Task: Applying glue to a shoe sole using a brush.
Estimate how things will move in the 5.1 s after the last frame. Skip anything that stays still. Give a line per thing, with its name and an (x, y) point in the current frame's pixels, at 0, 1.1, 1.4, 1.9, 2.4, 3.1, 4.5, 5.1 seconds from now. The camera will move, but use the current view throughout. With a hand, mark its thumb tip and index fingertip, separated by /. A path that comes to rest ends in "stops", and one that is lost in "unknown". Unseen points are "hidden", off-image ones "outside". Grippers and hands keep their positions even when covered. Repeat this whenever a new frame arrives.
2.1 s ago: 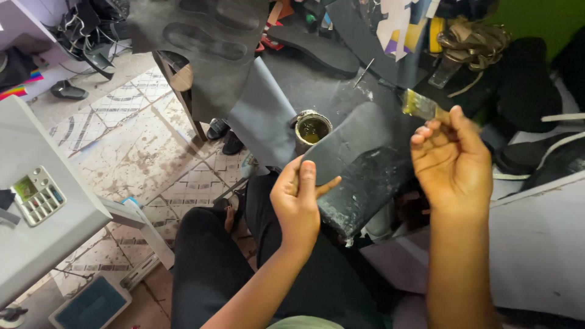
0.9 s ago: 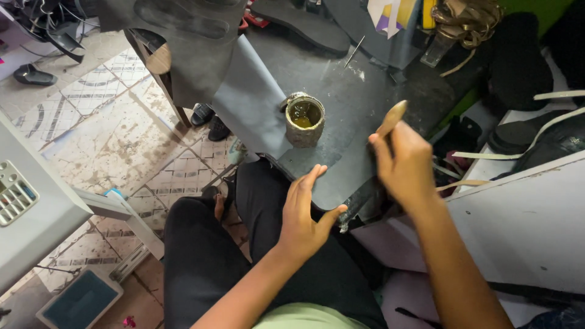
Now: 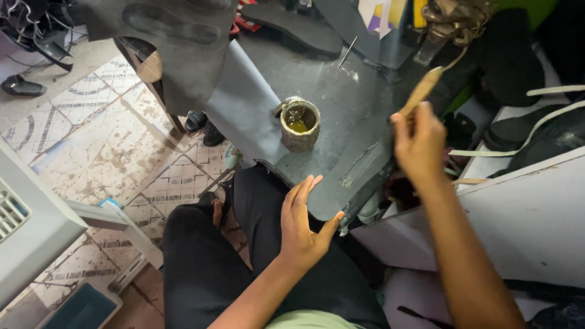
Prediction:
wooden-handled glue brush: (409, 108) (389, 108) (371, 127) (418, 137) (409, 159) (391, 169) (415, 155) (416, 156)
right hand: (391, 118)/(404, 121) (378, 113)/(390, 110) (361, 132)/(370, 126) (405, 139)/(404, 134) (403, 152)/(401, 145) (385, 168)/(389, 148) (424, 162)/(418, 146) (452, 165)/(430, 155)

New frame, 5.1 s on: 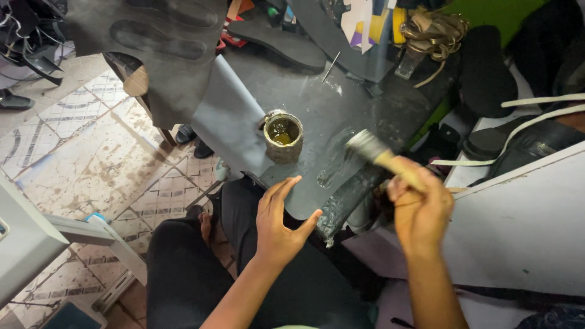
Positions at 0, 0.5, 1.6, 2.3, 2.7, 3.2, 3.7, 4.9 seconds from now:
wooden-handled glue brush: (391, 164) (384, 162) (382, 156) (371, 208) (349, 198) (330, 215) (364, 208) (309, 114)
left hand: (319, 213)/(296, 178) (319, 212)/(297, 178) (317, 211)/(294, 178) (319, 213)/(294, 178) (326, 223)/(289, 177) (314, 221)/(292, 190) (316, 223)/(294, 190) (322, 217)/(294, 187)
right hand: (425, 172)/(405, 162) (389, 171)/(386, 156) (387, 165)/(374, 156) (384, 214)/(371, 206) (349, 207)/(353, 191) (335, 232)/(338, 208) (374, 209)/(360, 217) (311, 91)/(319, 98)

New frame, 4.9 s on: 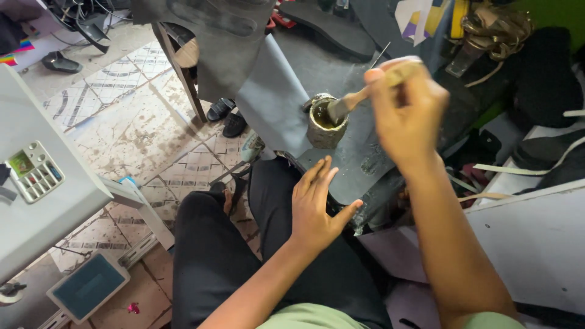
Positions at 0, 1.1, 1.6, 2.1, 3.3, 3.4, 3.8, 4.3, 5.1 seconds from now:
wooden-handled glue brush: (367, 92) (365, 106) hidden hidden (374, 160) (408, 135) (401, 140) (381, 143) (376, 138)
right hand: (374, 68)/(381, 77) (376, 82)/(379, 95) outside unknown

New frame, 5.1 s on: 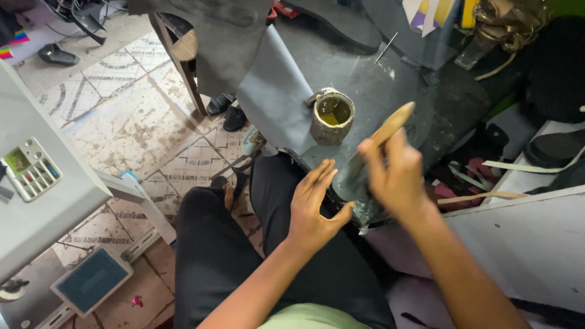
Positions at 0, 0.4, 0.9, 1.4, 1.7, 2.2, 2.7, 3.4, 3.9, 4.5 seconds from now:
wooden-handled glue brush: (378, 139) (374, 140) (363, 145) (345, 165) (360, 178) (358, 189) (375, 158) (397, 161) (396, 156) (424, 135)
dark gray shoe sole: (364, 161) (362, 162) (385, 145) (384, 148) (385, 150) (384, 155) (376, 157) stops
left hand: (349, 205)/(335, 170) (348, 205)/(334, 170) (347, 205)/(334, 169) (346, 206)/(332, 170) (348, 206)/(335, 171) (349, 207)/(337, 173) (349, 206)/(335, 172) (350, 205)/(336, 172) (350, 204)/(335, 172) (363, 203)/(338, 164)
right hand: (361, 146)/(371, 141) (358, 148)/(367, 142) (352, 155)/(357, 146) (344, 169)/(347, 163) (355, 185)/(354, 182) (353, 193)/(357, 190) (366, 171)/(364, 168) (380, 170)/(385, 162) (385, 165)/(389, 159) (406, 138)/(423, 134)

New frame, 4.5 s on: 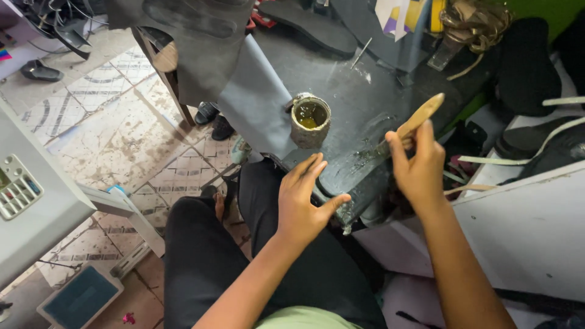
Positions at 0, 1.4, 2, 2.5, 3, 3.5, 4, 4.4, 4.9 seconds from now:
wooden-handled glue brush: (404, 131) (362, 138) (356, 137) (376, 110) (347, 139) (364, 117) (475, 55) (340, 69) (312, 95)
right hand: (388, 135)/(403, 130) (350, 140)/(366, 123) (350, 133)/(366, 125) (358, 118)/(374, 116) (343, 136)/(362, 118) (351, 127)/(369, 119) (444, 60)/(451, 52) (324, 81)/(337, 77) (303, 108)/(317, 100)

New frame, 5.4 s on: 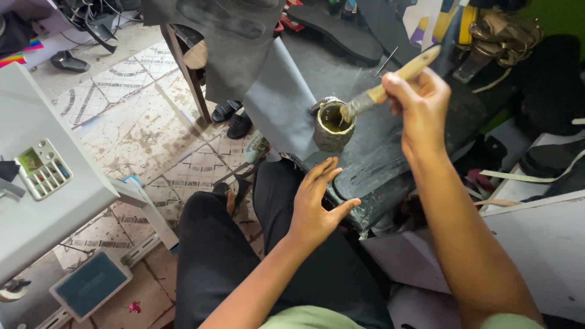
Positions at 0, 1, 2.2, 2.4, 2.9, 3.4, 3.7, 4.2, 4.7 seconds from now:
wooden-handled glue brush: (386, 89) (576, 72) (376, 140) (397, 124) (361, 151) (362, 151) (359, 146) (360, 145) (357, 155)
dark gray shoe sole: (378, 163) (384, 160) (375, 162) (377, 162) (384, 158) (387, 154) (387, 153) (384, 154) (383, 154)
right hand: (388, 77)/(392, 77) outside/(569, 88) (375, 140)/(383, 138) (385, 128)/(398, 129) (362, 148)/(371, 144) (356, 153)/(362, 149) (355, 149)/(363, 146) (352, 149)/(361, 146) (351, 161)/(356, 154)

